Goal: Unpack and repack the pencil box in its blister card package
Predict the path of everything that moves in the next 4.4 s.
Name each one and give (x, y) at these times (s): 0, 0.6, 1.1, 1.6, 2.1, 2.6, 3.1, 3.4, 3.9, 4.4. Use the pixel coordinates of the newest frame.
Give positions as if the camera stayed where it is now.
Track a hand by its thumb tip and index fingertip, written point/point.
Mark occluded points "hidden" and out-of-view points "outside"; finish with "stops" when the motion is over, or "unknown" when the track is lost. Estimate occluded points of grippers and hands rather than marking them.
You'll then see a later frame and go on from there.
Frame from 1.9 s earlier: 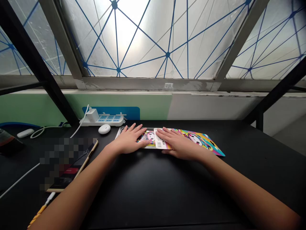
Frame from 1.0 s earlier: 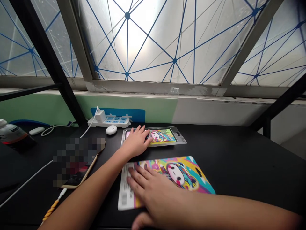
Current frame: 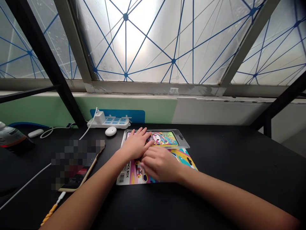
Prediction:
green cartoon pencil box: (154, 139) (152, 138) (152, 139) (166, 190) (170, 187) (171, 171) (171, 157) (168, 160) (159, 160) (156, 157)
left hand: (153, 141)/(152, 133) (154, 141)/(152, 134) (149, 138)/(146, 127) (142, 183)/(148, 172) (137, 185)/(130, 155) (139, 188)/(126, 155) (134, 178)/(130, 160) (133, 173)/(131, 164) (139, 186)/(127, 154) (136, 180)/(126, 151)
right hand: (142, 164)/(143, 166) (162, 141)/(163, 133) (162, 141)/(165, 134) (192, 180)/(184, 173) (188, 188)/(184, 163) (202, 162)/(193, 157) (190, 178)/(185, 163) (190, 167)/(186, 163) (163, 161)/(159, 154) (158, 154)/(158, 154)

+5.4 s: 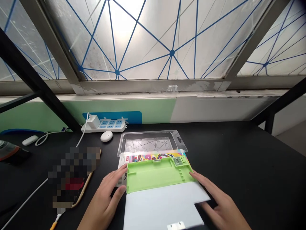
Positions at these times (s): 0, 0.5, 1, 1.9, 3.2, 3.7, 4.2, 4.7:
colorful printed backing card: (153, 159) (153, 159) (153, 159) (158, 169) (203, 162) (210, 161) (208, 162) (208, 165)
clear plastic blister tray: (152, 142) (152, 142) (152, 142) (151, 139) (141, 153) (141, 154) (143, 155) (149, 158)
green cartoon pencil box: (160, 176) (160, 175) (151, 139) (149, 140) (141, 152) (141, 153) (143, 154) (148, 157)
left hand: (123, 184)/(127, 167) (126, 189)/(122, 164) (134, 147)/(131, 132) (160, 149)/(153, 136) (153, 153)/(150, 146) (154, 154)/(153, 141) (158, 155)/(155, 143) (167, 162)/(165, 149)
right hand: (198, 195)/(190, 175) (192, 187)/(190, 168) (174, 146)/(174, 135) (160, 198)/(151, 161) (183, 145)/(184, 145) (186, 145)/(189, 148) (184, 145)/(187, 148) (183, 146)/(185, 149)

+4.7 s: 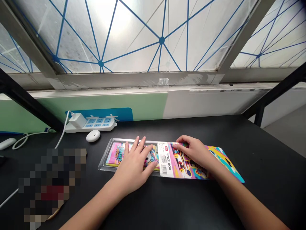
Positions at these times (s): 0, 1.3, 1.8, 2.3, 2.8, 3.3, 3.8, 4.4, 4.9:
colorful printed backing card: (198, 162) (157, 162) (150, 162) (161, 168) (152, 184) (145, 175) (145, 168) stops
clear plastic blister tray: (138, 157) (144, 163) (146, 163) (156, 162) (149, 178) (142, 173) (143, 168) (146, 180) (145, 173)
green cartoon pencil box: (136, 157) hidden hidden (148, 157) (142, 180) (134, 174) (133, 170) (139, 191) (132, 186)
left hand: (156, 162)/(154, 148) (104, 184)/(106, 166) (106, 183)/(108, 166) (111, 179)/(108, 165) (98, 178)/(104, 166) (109, 181)/(110, 163) (104, 180)/(101, 166) (95, 184)/(92, 173) (97, 182)/(100, 173)
right hand: (173, 143)/(176, 146) (133, 156)/(136, 145) (177, 150)/(180, 140) (192, 175)/(192, 168) (186, 187)/(174, 172) (177, 173)/(174, 166) (173, 176)/(182, 162) (181, 180)/(188, 165) (175, 185)/(177, 169)

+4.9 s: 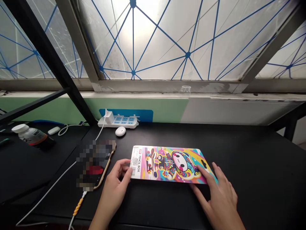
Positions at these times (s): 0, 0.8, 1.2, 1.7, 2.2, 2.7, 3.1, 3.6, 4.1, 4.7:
colorful printed backing card: (171, 164) (185, 162) (188, 165) (192, 164) (219, 164) (222, 159) (245, 161) (172, 167) (169, 160) (169, 160)
clear plastic blister tray: (171, 167) (172, 165) (171, 164) (172, 165) (163, 163) (162, 156) (157, 144) (163, 141) stops
green cartoon pencil box: (172, 168) (164, 163) (164, 163) (164, 163) (164, 163) (161, 157) (156, 144) (160, 140) stops
left hand: (131, 167)/(130, 162) (135, 172)/(137, 172) (132, 168)/(133, 170) (138, 169)/(139, 166) (131, 165)/(132, 164) (170, 164)/(166, 147) (162, 148)/(158, 137) (163, 142)/(163, 133) (162, 143)/(163, 135) (160, 141)/(160, 134)
right hand: (197, 182)/(199, 169) (172, 184)/(163, 163) (191, 182)/(182, 164) (166, 183)/(156, 164) (203, 177)/(191, 163) (200, 165)/(183, 153) (225, 160)/(211, 143) (145, 184)/(144, 165) (164, 147)/(164, 150) (171, 143)/(173, 136)

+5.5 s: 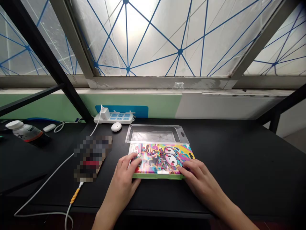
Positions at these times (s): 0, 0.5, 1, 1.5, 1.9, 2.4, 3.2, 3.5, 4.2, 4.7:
green cartoon pencil box: (160, 165) (165, 168) (167, 168) (168, 165) (162, 164) (162, 161) (163, 163) (163, 163) (162, 148) (154, 135)
left hand: (137, 172)/(143, 160) (142, 176)/(134, 148) (144, 175)/(132, 149) (140, 169)/(140, 158) (141, 174)/(133, 149) (140, 170)/(132, 148) (134, 168)/(133, 151) (127, 164)/(131, 152) (141, 156)/(134, 135) (142, 140)/(138, 131)
right hand: (189, 174)/(178, 169) (188, 181)/(182, 162) (197, 163)/(188, 154) (192, 164)/(191, 162) (165, 158)/(164, 151) (161, 154)/(162, 150) (194, 190)/(194, 159) (195, 175)/(192, 160) (191, 162)/(190, 148) (175, 142)/(172, 137)

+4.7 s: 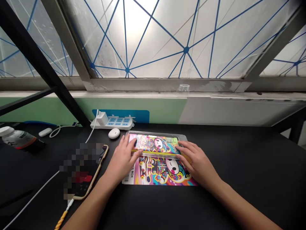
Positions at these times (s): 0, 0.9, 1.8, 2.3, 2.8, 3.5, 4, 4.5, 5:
colorful printed backing card: (160, 170) (171, 178) (198, 172) (205, 164) (214, 165) (208, 169) (212, 169) (201, 166) (170, 159)
clear plastic blister tray: (156, 143) (148, 144) (145, 151) (143, 155) (145, 155) (155, 159) (170, 162) (166, 164) (161, 165)
green cartoon pencil box: (155, 145) (146, 141) (144, 150) (141, 154) (142, 154) (151, 158) (166, 162) (163, 162) hidden
left hand: (140, 151)/(137, 140) (144, 151)/(143, 142) (149, 151)/(148, 141) (151, 156)/(148, 145) (150, 156)/(149, 145) (163, 163)/(162, 152) (135, 132)/(137, 131) (129, 133)/(137, 134) (127, 132)/(134, 134)
right hand: (179, 155)/(175, 148) (170, 206)/(161, 177) (187, 153)/(193, 155) (194, 144)/(194, 148) (194, 148)/(195, 149) (188, 150)/(191, 152) (195, 153)/(195, 151) (186, 158)/(183, 144) (146, 154)/(149, 141)

